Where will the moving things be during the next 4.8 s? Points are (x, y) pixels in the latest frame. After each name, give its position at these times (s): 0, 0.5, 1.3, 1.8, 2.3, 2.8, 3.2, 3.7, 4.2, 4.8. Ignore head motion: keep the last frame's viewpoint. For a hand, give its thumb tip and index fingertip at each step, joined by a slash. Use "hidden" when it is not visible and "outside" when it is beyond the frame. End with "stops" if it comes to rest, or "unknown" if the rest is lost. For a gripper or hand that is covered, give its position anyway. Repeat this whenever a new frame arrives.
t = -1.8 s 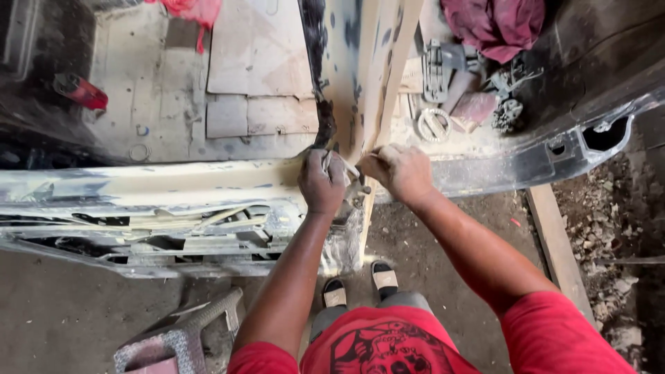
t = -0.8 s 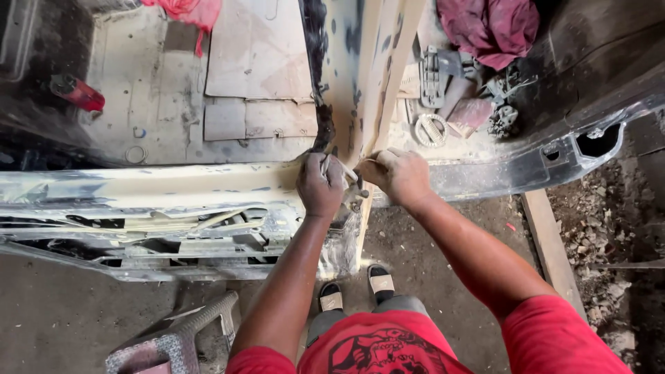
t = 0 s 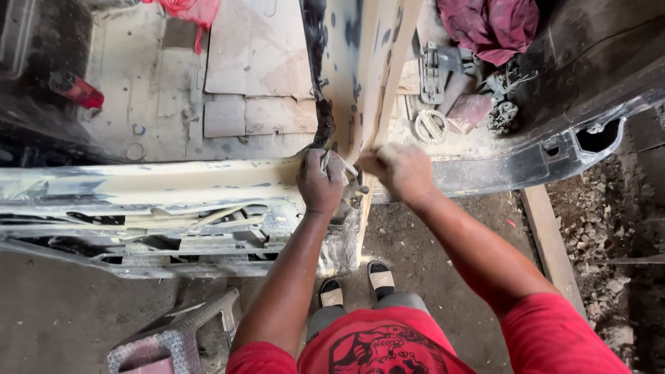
folded piece of sandpaper: (339, 164) (340, 168) (341, 167) (338, 163) (337, 161) (340, 169) (335, 174) (339, 149) (348, 161) (388, 200)
small dusty beige rag: (371, 163) (371, 165) (374, 165) (372, 156) (376, 162) (376, 176) (375, 195) (403, 183) (408, 176) (408, 205)
left hand: (334, 154)/(328, 156) (332, 153)/(326, 154) (333, 155)/(327, 155) (332, 155)/(328, 156) (332, 155)/(327, 154) (330, 149)/(324, 151) (335, 173)/(328, 163) (365, 170)/(356, 165) (354, 181)/(356, 174) (377, 185)/(380, 190)
right hand: (362, 166)/(371, 161) (361, 161)/(370, 153) (363, 164)/(373, 155) (366, 158)/(375, 150) (368, 163)/(384, 161) (379, 163)/(383, 166) (372, 187)/(378, 191) (402, 174)/(404, 180) (415, 173)/(410, 171) (397, 192)/(391, 187)

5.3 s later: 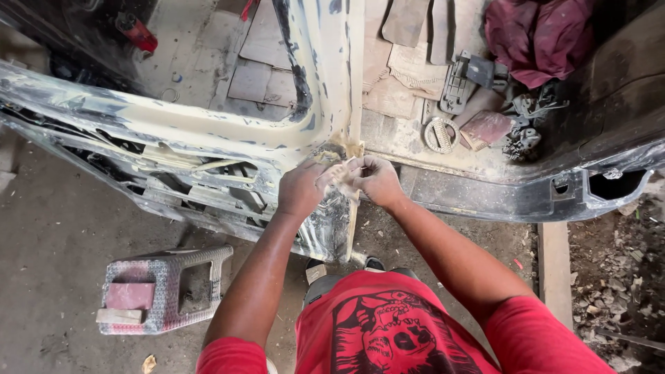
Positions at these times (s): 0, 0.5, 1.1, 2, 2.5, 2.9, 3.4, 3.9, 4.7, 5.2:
folded piece of sandpaper: (332, 175) (324, 150) (318, 147) (314, 153) (329, 145) (311, 151) (318, 151) (329, 138) (321, 150) (309, 160)
small dusty beige rag: (351, 179) (337, 155) (332, 147) (339, 148) (338, 152) (337, 148) (336, 151) (344, 149) (339, 151) (333, 153)
left hand: (326, 178)/(325, 174) (316, 150)/(309, 152) (314, 150)/(305, 151) (320, 159)/(306, 154) (325, 147)/(316, 149) (322, 156)/(300, 154) (315, 147)/(309, 150) (324, 141)/(320, 134) (318, 153)/(309, 157) (313, 150)/(305, 151)
right hand: (350, 180)/(350, 172) (329, 134)/(333, 130) (327, 129)/(329, 125) (339, 130)/(343, 139) (337, 124)/(339, 133) (338, 122)/(341, 132) (336, 125)/(338, 130) (344, 125)/(342, 136) (339, 126)/(340, 137) (336, 125)/(337, 129)

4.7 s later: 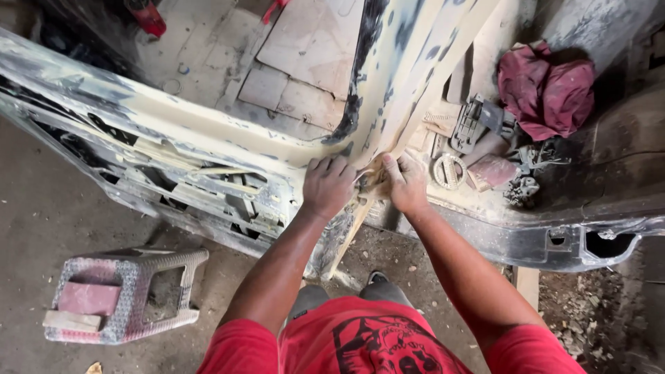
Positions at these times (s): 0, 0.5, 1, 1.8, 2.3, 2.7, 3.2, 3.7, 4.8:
folded piece of sandpaper: (359, 175) (347, 184) (358, 176) (360, 172) (354, 171) (367, 171) (355, 173) (362, 168) (371, 162)
left hand: (356, 177)/(346, 180) (353, 174)/(345, 174) (350, 175)/(344, 176) (349, 170)/(341, 173) (356, 184)/(335, 172) (359, 170)/(349, 173) (362, 184)/(344, 172) (357, 161)/(349, 159) (371, 163)/(362, 141)

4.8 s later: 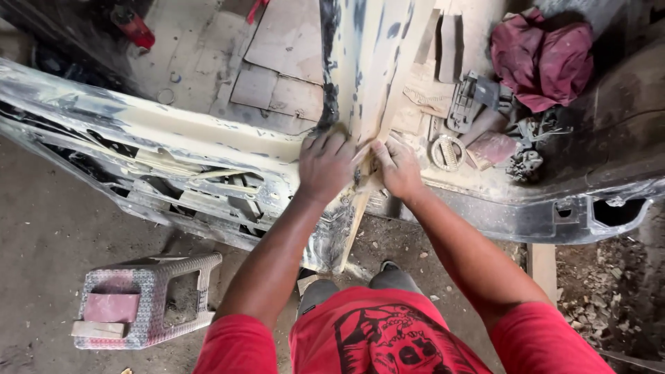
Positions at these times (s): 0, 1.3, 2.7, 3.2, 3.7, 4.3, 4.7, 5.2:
folded piece of sandpaper: (359, 152) (355, 160) (365, 142) (364, 154) (375, 132) (368, 147) (373, 136) (365, 152)
left hand: (359, 152)/(348, 132) (349, 170)/(343, 169) (364, 142)/(355, 132) (362, 147)/(355, 135) (368, 136)/(360, 139) (362, 143)/(355, 137) (368, 137)/(358, 133) (363, 151)/(352, 155)

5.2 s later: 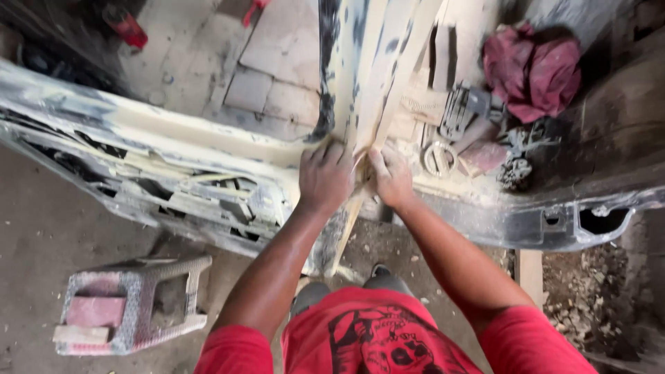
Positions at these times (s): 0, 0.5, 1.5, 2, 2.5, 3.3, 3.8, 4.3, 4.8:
folded piece of sandpaper: (357, 157) (367, 132) (369, 124) (348, 171) (369, 127) (347, 154) (368, 134) (305, 150) (280, 148)
small dusty beige rag: (368, 175) (369, 177) (370, 174) (366, 175) (369, 179) (367, 172) (359, 182) (371, 113) (344, 171)
left hand: (355, 156)/(345, 160) (364, 136)/(352, 133) (364, 132)/(354, 130) (354, 156)/(346, 144) (365, 129)/(354, 129) (353, 152)/(332, 156) (362, 125)/(354, 129) (300, 153)/(292, 155) (277, 141)/(273, 148)
right hand: (372, 149)/(363, 153) (375, 148)/(370, 161) (373, 146)/(373, 163) (377, 148)/(367, 158) (373, 148)/(370, 155) (379, 146)/(372, 157) (368, 155)/(369, 157) (387, 102)/(397, 96) (365, 168)/(358, 160)

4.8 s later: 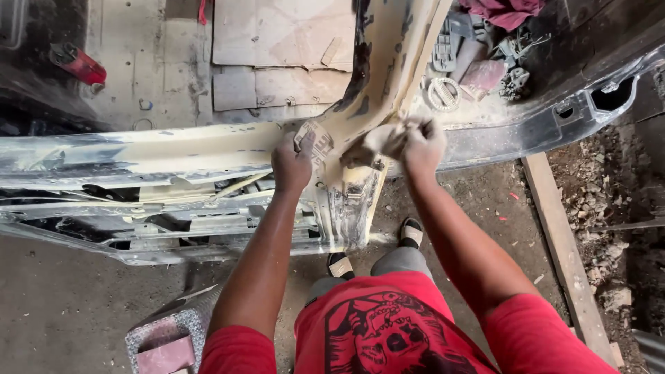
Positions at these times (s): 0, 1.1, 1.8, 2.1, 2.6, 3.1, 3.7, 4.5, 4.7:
folded piece of sandpaper: (314, 140) (318, 143) (313, 146) (295, 140) (260, 141) (293, 151) (354, 154) (346, 154) (347, 153)
small dusty beige rag: (383, 140) (366, 152) (372, 142) (336, 134) (301, 138) (369, 111) (419, 137) (377, 156) (379, 158)
left hand: (310, 134)/(306, 142) (315, 138)/(308, 149) (311, 137)/(306, 145) (299, 135)/(299, 146) (251, 135)/(258, 141) (289, 156)/(288, 140) (361, 151)/(345, 153) (353, 153)/(338, 153) (353, 153)/(337, 152)
right hand: (403, 130)/(395, 124) (351, 149)/(353, 150) (368, 140)/(369, 140) (325, 157)/(318, 147) (304, 160)/(289, 156) (376, 133)/(354, 126) (429, 135)/(420, 136) (384, 167)/(376, 155) (386, 170)/(379, 155)

